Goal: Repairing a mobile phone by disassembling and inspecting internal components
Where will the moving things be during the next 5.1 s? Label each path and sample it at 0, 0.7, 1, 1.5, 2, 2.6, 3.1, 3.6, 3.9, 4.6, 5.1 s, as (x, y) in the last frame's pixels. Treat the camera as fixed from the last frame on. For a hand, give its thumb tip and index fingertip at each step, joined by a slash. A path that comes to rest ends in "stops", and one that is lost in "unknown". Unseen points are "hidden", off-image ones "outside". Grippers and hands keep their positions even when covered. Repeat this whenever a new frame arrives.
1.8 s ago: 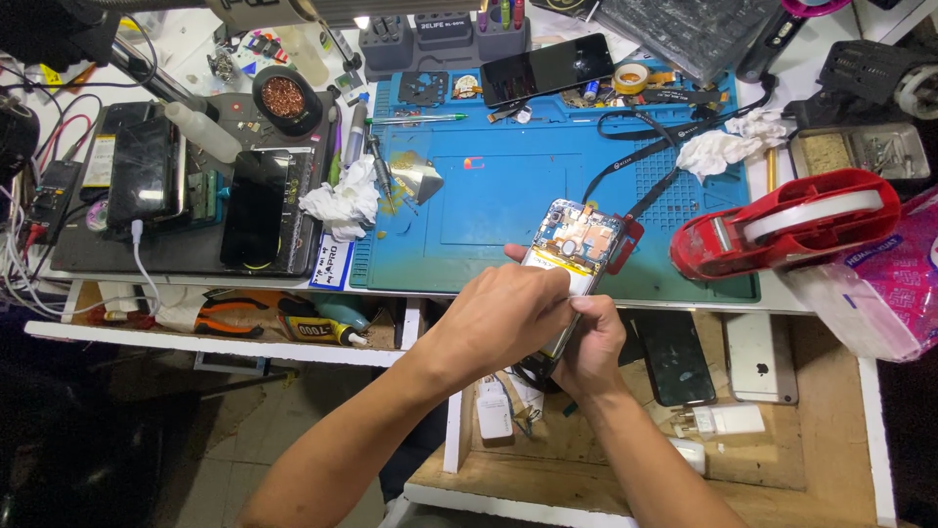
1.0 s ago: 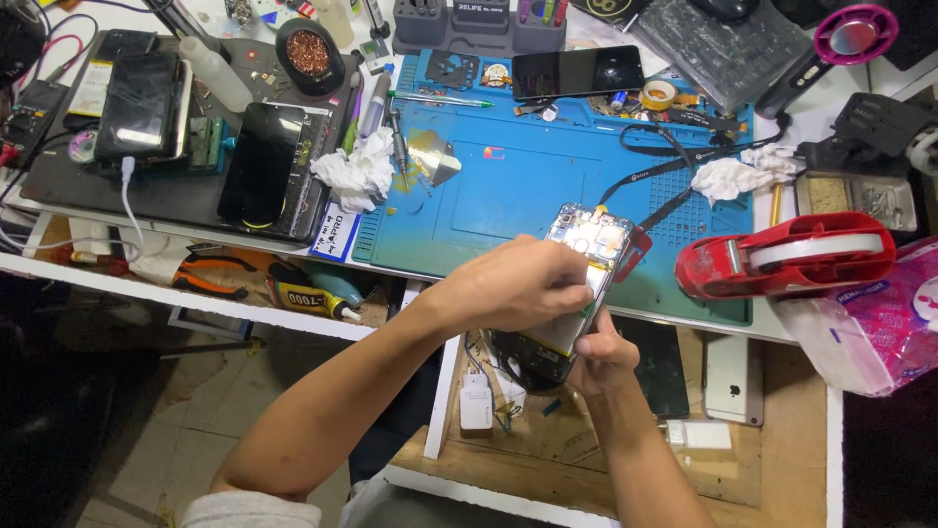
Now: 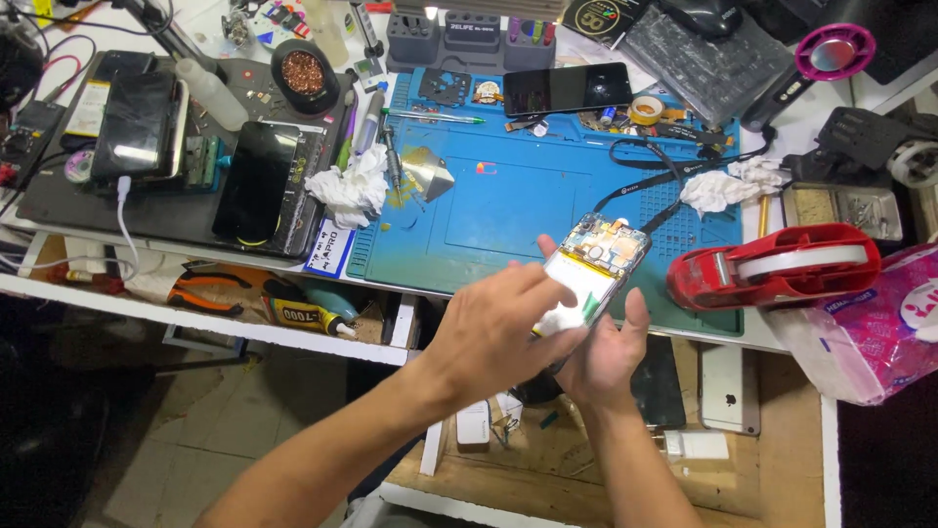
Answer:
phone chassis with orange flex cable: (586, 285) (604, 287) (596, 288) (580, 294) (581, 291) (582, 289) (557, 284) (552, 289) stops
white phone battery with yellow edges: (572, 295) (584, 294) (578, 294) (566, 299) (566, 300) (565, 298) (544, 298) (539, 301) (544, 299) (548, 288) (528, 300)
phone motherboard: (607, 245) (652, 258) (646, 257) (616, 247) (616, 245) (618, 243) (581, 232) (577, 238) stops
left hand: (573, 330)/(568, 301) (553, 339)/(549, 343) (546, 340)/(550, 353) (546, 364)/(534, 349) (550, 363)/(552, 361) (547, 361)/(546, 365) (543, 363)/(544, 367) (542, 374)/(537, 367) (535, 323)/(520, 309) (554, 306)/(525, 318) (545, 283)/(536, 306)
right hand: (624, 295)/(575, 238) (659, 314)/(596, 237) (578, 328)/(594, 241) (588, 334)/(557, 242) (579, 338)/(557, 239) (574, 337)/(567, 238) (560, 343)/(547, 245) (544, 350)/(541, 252) (541, 348)/(540, 256) (542, 354)/(532, 260) (552, 353)/(553, 267)

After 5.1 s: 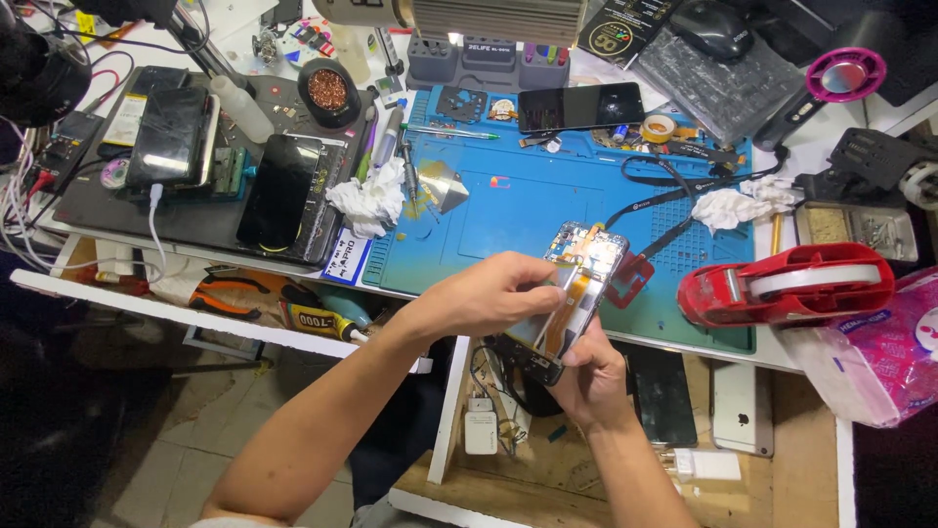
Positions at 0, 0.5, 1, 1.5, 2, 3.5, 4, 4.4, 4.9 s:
white phone battery with yellow edges: (542, 308) (474, 261) (444, 260) (431, 261) stops
left hand: (559, 292)/(550, 314) (456, 238)/(436, 255) (430, 243)/(417, 233) (535, 299)/(550, 281) (517, 296)/(517, 253) (514, 320)/(524, 301) (535, 354)/(550, 321) (532, 340)/(538, 303) (538, 328)/(534, 308)
right hand: (565, 361)/(566, 277) (576, 364)/(561, 259) (591, 349)/(566, 249) (592, 307)/(560, 268) (568, 304)/(560, 276) (584, 307)/(576, 275) (587, 320)/(567, 286) (555, 308)/(563, 279) (555, 306)/(569, 284)

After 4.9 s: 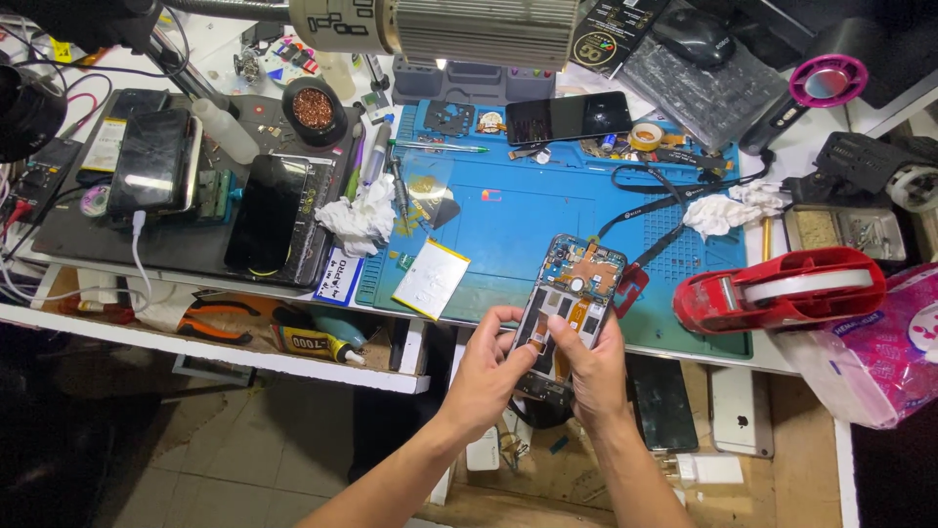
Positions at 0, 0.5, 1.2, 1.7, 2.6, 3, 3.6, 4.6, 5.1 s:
phone chassis with orange flex cable: (569, 317) (537, 293) (521, 293) (516, 295) (503, 296) (502, 299) (502, 305) (512, 303) (516, 302)
phone motherboard: (583, 267) (539, 240) (508, 240) (501, 242) (483, 245) (479, 246) (480, 254) (493, 249) (498, 249)
left hand: (536, 344)/(531, 323) (521, 330)/(510, 307) (534, 343)/(522, 296) (504, 314)/(508, 284) (503, 316)/(465, 239) (488, 301)/(457, 243) (481, 283)/(454, 240) (509, 338)/(516, 271) (516, 333)/(477, 218)
right hand: (553, 321)/(565, 297) (538, 333)/(593, 274) (516, 366)/(564, 274) (513, 370)/(553, 274) (520, 374)/(540, 277) (521, 378)/(531, 282) (519, 381)/(530, 282) (522, 381)/(546, 281) (535, 372)/(551, 274)

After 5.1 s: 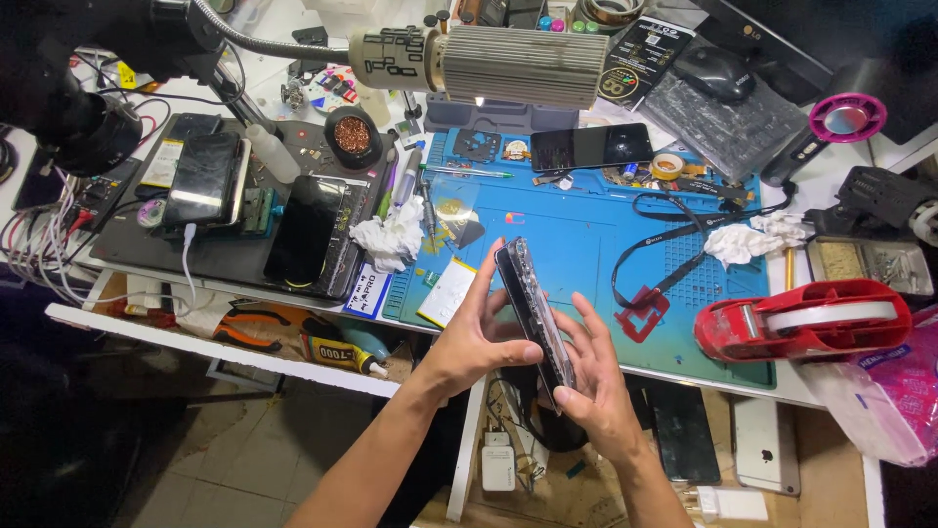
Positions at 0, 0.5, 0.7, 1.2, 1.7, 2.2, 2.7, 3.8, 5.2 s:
phone chassis with orange flex cable: (539, 320) (544, 322) (545, 319) (547, 321) (561, 309) (575, 306) (581, 305) (534, 312) (542, 313)
phone display panel: (526, 323) (528, 328) (525, 326) (525, 328) (527, 323) (528, 322) (522, 316) (492, 321) (397, 370)
phone motherboard: (523, 268) (541, 266) (548, 264) (546, 265) (568, 251) (595, 247) hidden (588, 295) (588, 295)
left hand: (539, 349)/(503, 238) (535, 355)/(500, 233) (533, 354)/(501, 231) (531, 349)/(508, 244) (536, 345)/(504, 240) (540, 349)/(496, 235) (544, 357)/(495, 235) (501, 334)/(467, 253) (357, 361)/(396, 294)
right hand: (557, 387)/(574, 294) (561, 389)/(575, 295) (562, 387)/(574, 293) (563, 385)/(572, 292) (571, 379)/(583, 291) (584, 386)/(596, 292) (584, 391)/(595, 292) (548, 374)/(568, 299) (536, 377)/(610, 291)

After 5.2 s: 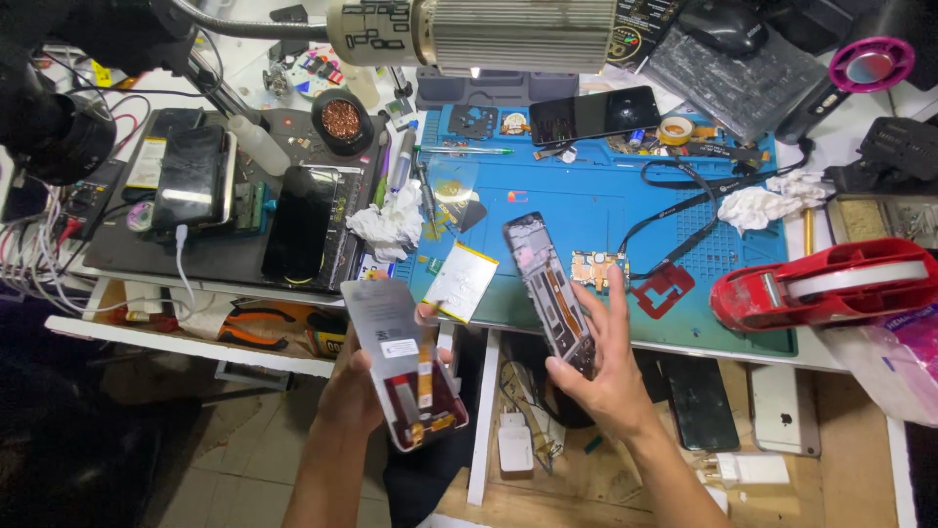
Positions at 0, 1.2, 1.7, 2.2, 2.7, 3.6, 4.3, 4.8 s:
phone chassis with orange flex cable: (550, 293) (527, 287) stops
phone display panel: (403, 364) (375, 377) (366, 386) (362, 388) (367, 389) (356, 396) (397, 373) (481, 341)
phone motherboard: (598, 270) (598, 270) (598, 270) (595, 271) (596, 272) (524, 243) (534, 241) (534, 241)
left hand: (361, 359)/(397, 284) (328, 374)/(376, 295) (316, 384)/(359, 299) (314, 387)/(366, 309) (322, 391)/(360, 304) (305, 400)/(350, 310) (348, 378)/(381, 280) (450, 356)/(452, 243)
right hand: (548, 361)/(620, 266) (564, 294)/(586, 236) (593, 296)/(566, 212) (594, 294)/(553, 225) (585, 298)/(552, 225) (522, 257)/(470, 240) (626, 269)/(641, 229) (612, 339)/(614, 306)

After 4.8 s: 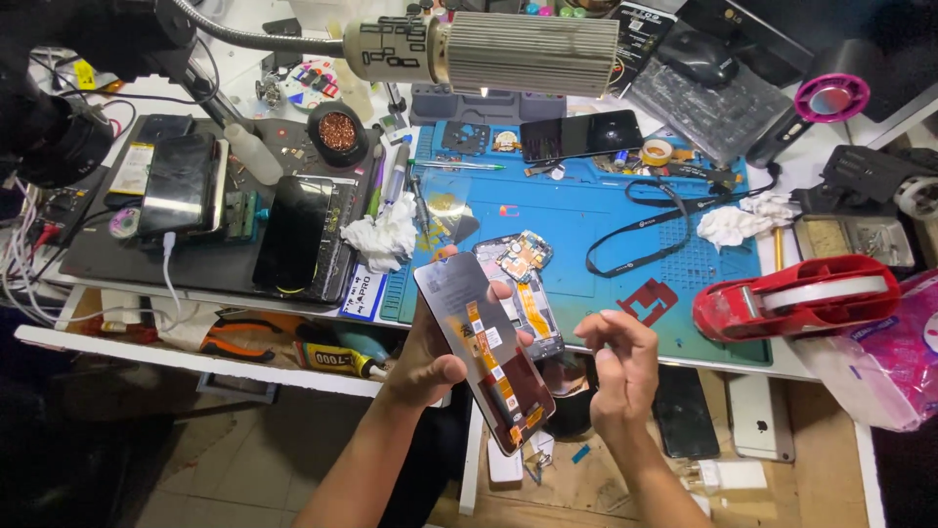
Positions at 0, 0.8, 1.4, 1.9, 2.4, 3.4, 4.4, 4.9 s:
phone display panel: (484, 352) (491, 337) (464, 334) (460, 360) (463, 389) (451, 355) (460, 345) (462, 363)
left hand: (455, 366)/(453, 256) (483, 372)/(452, 258) (417, 323)/(474, 271) (415, 369)/(439, 262) (414, 401)/(463, 284) (402, 363)/(427, 261) (411, 339)/(428, 266) (410, 366)/(440, 275)
right hand: (605, 351)/(607, 319) (582, 379)/(562, 296) (575, 379)/(554, 320) (572, 381)/(551, 322) (540, 414)/(518, 436) (531, 396)/(510, 417) (524, 431)/(512, 393) (536, 451)/(538, 408)

